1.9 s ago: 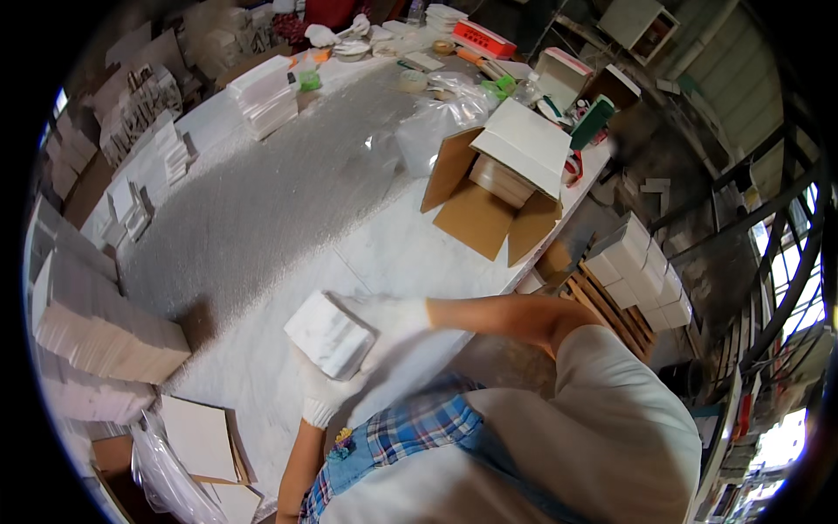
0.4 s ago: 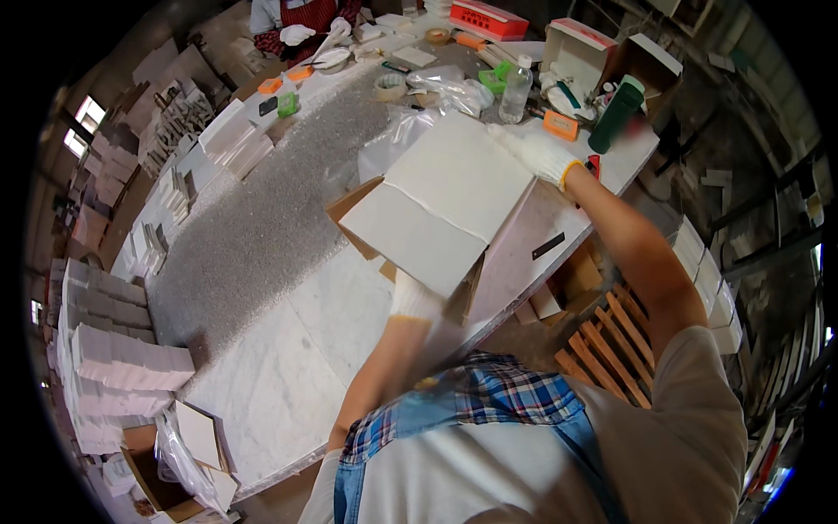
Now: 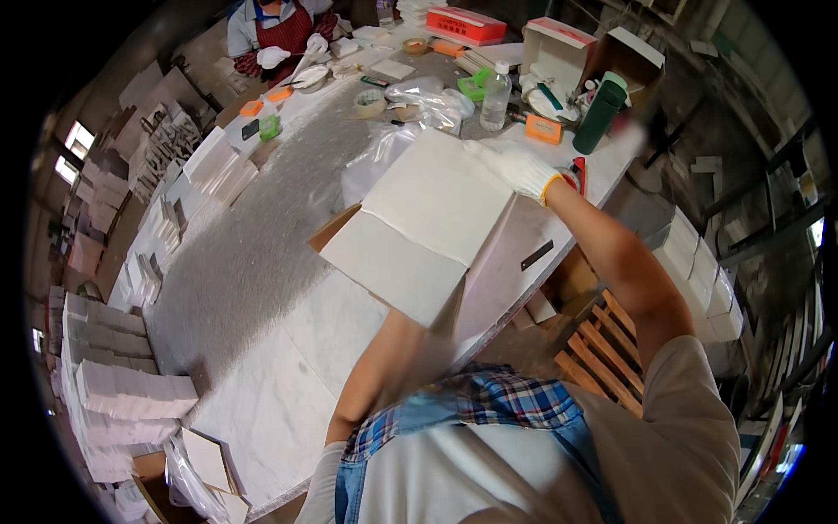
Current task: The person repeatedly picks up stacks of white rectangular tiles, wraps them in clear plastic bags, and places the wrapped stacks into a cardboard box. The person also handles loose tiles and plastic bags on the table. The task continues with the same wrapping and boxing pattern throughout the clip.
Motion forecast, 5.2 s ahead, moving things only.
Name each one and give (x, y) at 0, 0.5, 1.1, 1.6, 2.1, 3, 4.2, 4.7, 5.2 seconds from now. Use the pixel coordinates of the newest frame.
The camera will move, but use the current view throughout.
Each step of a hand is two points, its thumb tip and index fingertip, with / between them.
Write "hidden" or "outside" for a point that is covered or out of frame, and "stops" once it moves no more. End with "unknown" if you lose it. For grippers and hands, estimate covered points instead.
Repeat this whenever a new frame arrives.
white cardboard box with brown interior: (422, 223) (420, 226) (416, 235) (358, 324) (392, 271) (450, 211) (466, 220) (472, 232) (471, 231)
left hand: (410, 210)/(428, 205) (390, 200)/(408, 197) (394, 235)/(413, 231) (352, 371)/(368, 367) (420, 281)/(419, 280) (419, 305)/(411, 245) (504, 281)/(470, 267) (432, 256)/(405, 221) (437, 245)/(417, 218)
right hand: (466, 146)/(473, 151) (473, 140)/(460, 153) (488, 211)/(478, 202) (459, 246)/(442, 247) (507, 181)/(474, 186) (506, 234)/(517, 177) (510, 237)/(549, 198) (514, 235)/(528, 202) (517, 224)/(527, 204)

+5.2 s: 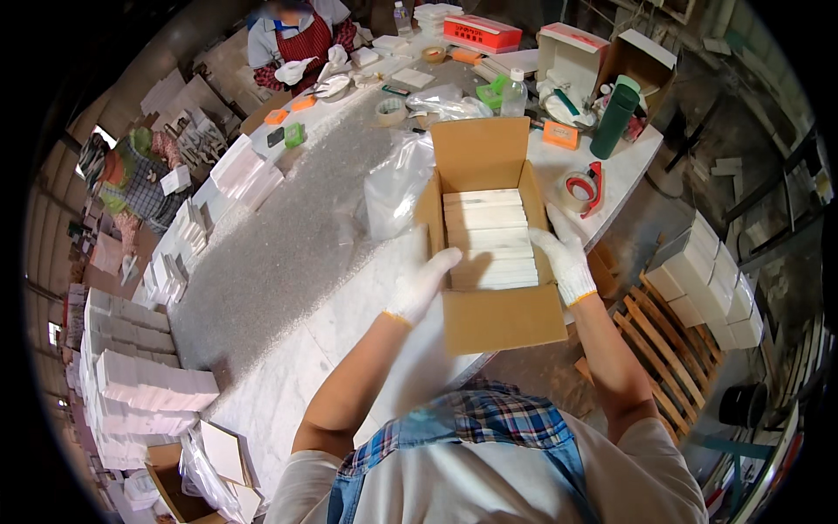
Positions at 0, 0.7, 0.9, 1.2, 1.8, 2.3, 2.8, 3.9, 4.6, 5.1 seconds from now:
clear plastic bag: hidden hidden hidden hidden hidden hidden (176, 475) (186, 418) (259, 404) (282, 413)
left hand: (455, 249)/(437, 223) (460, 304)/(454, 262) (459, 310)/(436, 252) (397, 313)/(342, 283) (201, 460)/(197, 475) (195, 482)/(184, 486) (158, 462)/(162, 469) (171, 420)/(167, 413) (230, 422)/(214, 411) (234, 408)/(231, 406)
right hand: (534, 229)/(544, 209) (507, 305)/(511, 282) (506, 313)/(508, 283) (493, 318)/(485, 298) (361, 409)/(351, 404) (314, 434)/(304, 429) (256, 453)/(250, 444) (188, 404)/(186, 403) (269, 369)/(272, 360) (308, 395)/(312, 381)

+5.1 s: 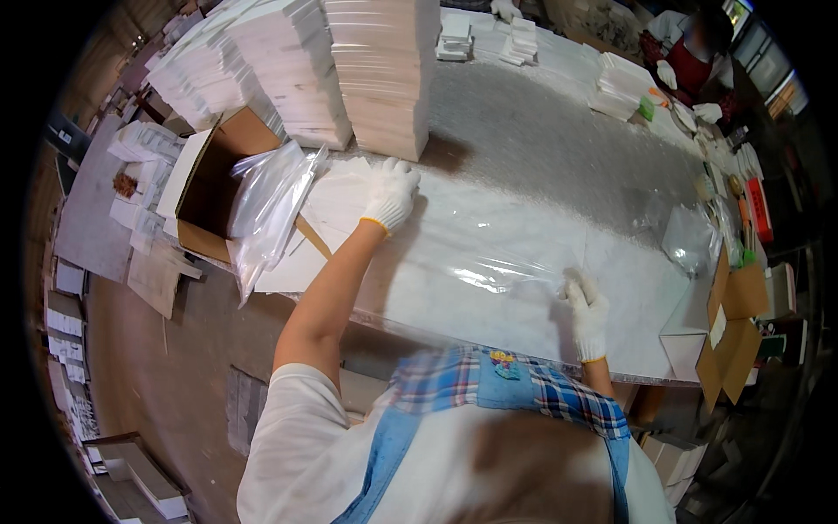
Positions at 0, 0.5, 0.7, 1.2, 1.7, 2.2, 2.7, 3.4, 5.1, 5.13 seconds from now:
clear plastic bag: (491, 255) (498, 269) (499, 270) (529, 273) (576, 301) (532, 279) (507, 297) (545, 309) (557, 315) (543, 313)
left hand: (416, 188)/(413, 184) (431, 217)/(427, 200) (429, 231)/(424, 219) (461, 199)/(455, 195) (513, 307)/(514, 312) (563, 314)/(556, 304) (559, 329)/(553, 322) (534, 309)/(514, 272) (554, 236)/(552, 219) (557, 237)/(553, 220)
right hand: (569, 281)/(565, 271) (580, 309)/(576, 298) (583, 317)/(578, 305) (612, 323)/(609, 314) (645, 278)/(643, 271) (600, 282)/(596, 269) (560, 307)/(556, 295) (583, 289)/(579, 280) (580, 387)/(571, 388) (582, 388)/(576, 387)

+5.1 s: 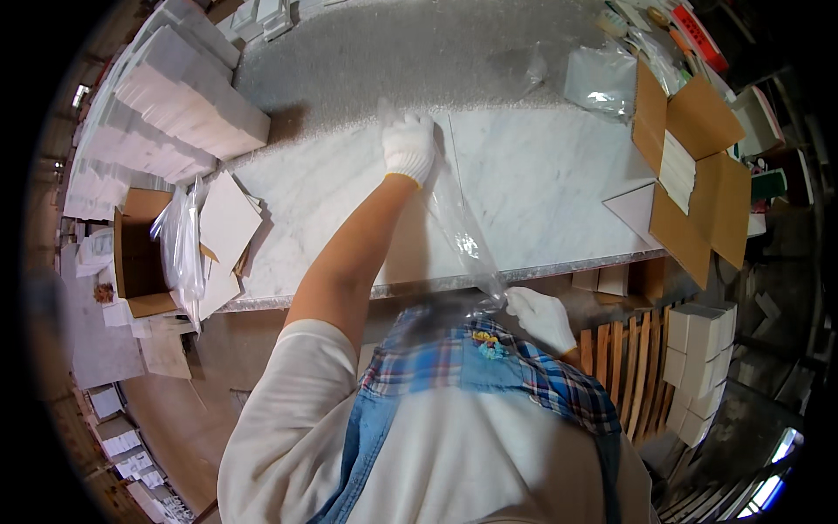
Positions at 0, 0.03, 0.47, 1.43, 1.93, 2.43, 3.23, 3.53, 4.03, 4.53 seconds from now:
clear plastic bag: (456, 223) (451, 224) (426, 218) (431, 194) (434, 212) (437, 214) (429, 160) (430, 153) (457, 163) (466, 167)
left hand: (426, 140)/(418, 125) (429, 141)/(419, 125) (447, 140)/(429, 123) (457, 149)/(435, 126) (454, 157)/(432, 122) (448, 161)/(431, 146) (458, 172)/(441, 150) (455, 182)/(443, 167) (498, 237)/(499, 208) (503, 272)/(515, 254)
right hand: (510, 296)/(508, 298) (513, 296)/(512, 296) (456, 235)/(456, 213) (451, 237)/(447, 231) (475, 314)/(472, 308) (483, 322)/(483, 320) (428, 125)/(456, 106) (435, 104)/(440, 102) (470, 99)/(474, 95) (475, 93)/(496, 74)

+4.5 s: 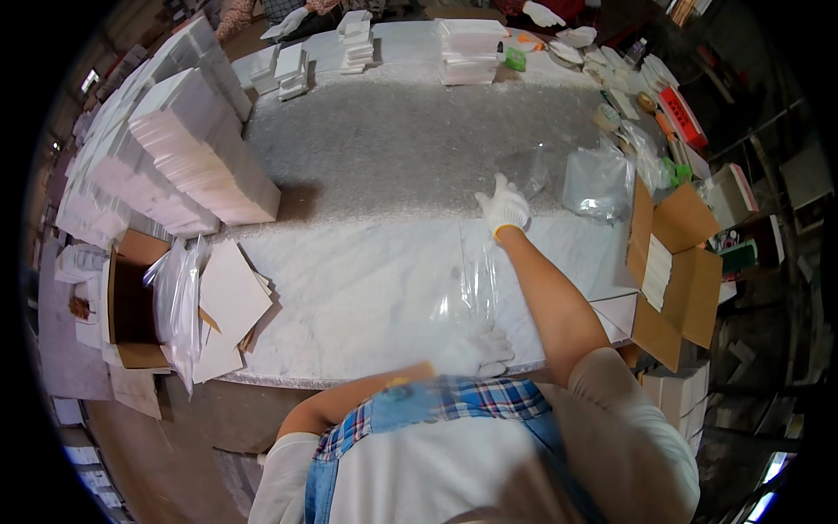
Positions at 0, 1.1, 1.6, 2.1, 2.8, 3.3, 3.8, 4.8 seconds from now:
clear plastic bag: (471, 275) (428, 251) stops
stack of white rectangular tiles: (470, 38) (470, 38) (468, 40) (461, 58) (425, 149) stops
left hand: (498, 368)/(509, 352) (437, 29)/(421, 53) (462, 20)/(432, 41) (451, 39)/(428, 59) (406, 111)/(381, 135) (446, 45)/(430, 68) (447, 41)/(437, 59) (457, 64)/(450, 70)
right hand: (478, 195)/(499, 176) (511, 40)/(506, 47) (498, 20)/(491, 30) (493, 41)/(494, 54) (475, 96)/(477, 115) (489, 52)/(494, 66) (487, 52)/(488, 64) (485, 60)/(490, 65)

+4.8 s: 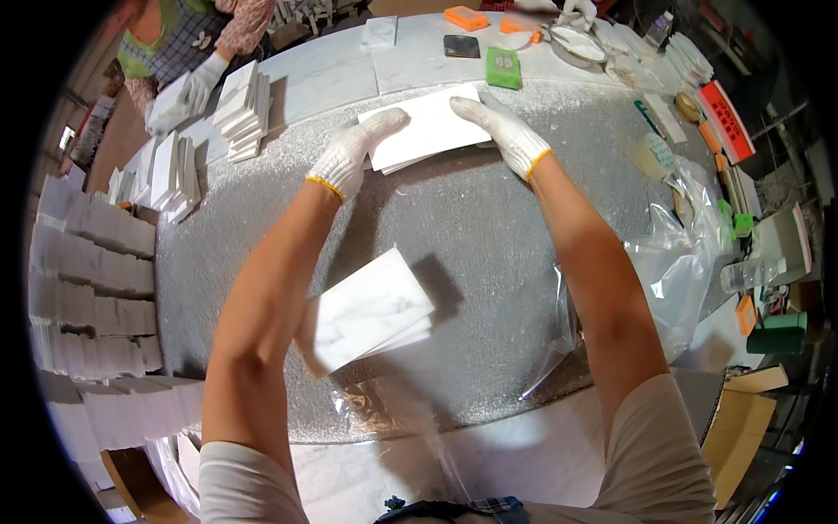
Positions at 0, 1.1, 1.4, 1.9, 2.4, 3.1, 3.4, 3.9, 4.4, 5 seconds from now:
clear plastic bag: (399, 439) (399, 439) (399, 439) (351, 474) (376, 471) (432, 443) (448, 442) (463, 458) (468, 467) (471, 467)
stack of white rectangular tiles: (424, 128) (338, 320) (317, 323) stops
left hand: (398, 111)/(394, 115) (312, 228)/(320, 241) (223, 263)/(221, 235) (242, 463)/(243, 451) (301, 477)/(311, 483) (383, 386)/(382, 380) (408, 369)/(409, 359) (461, 459)/(458, 446) (492, 484)/(483, 459) (495, 484)/(485, 457)
right hand: (450, 97)/(464, 91) (411, 321)/(431, 294) (436, 387)/(472, 335) outside/(367, 513) (397, 495)/(396, 481) (415, 492)/(450, 444) (459, 475)/(481, 435) (498, 458)/(516, 425) (510, 454)/(523, 415) (351, 335)/(331, 214)

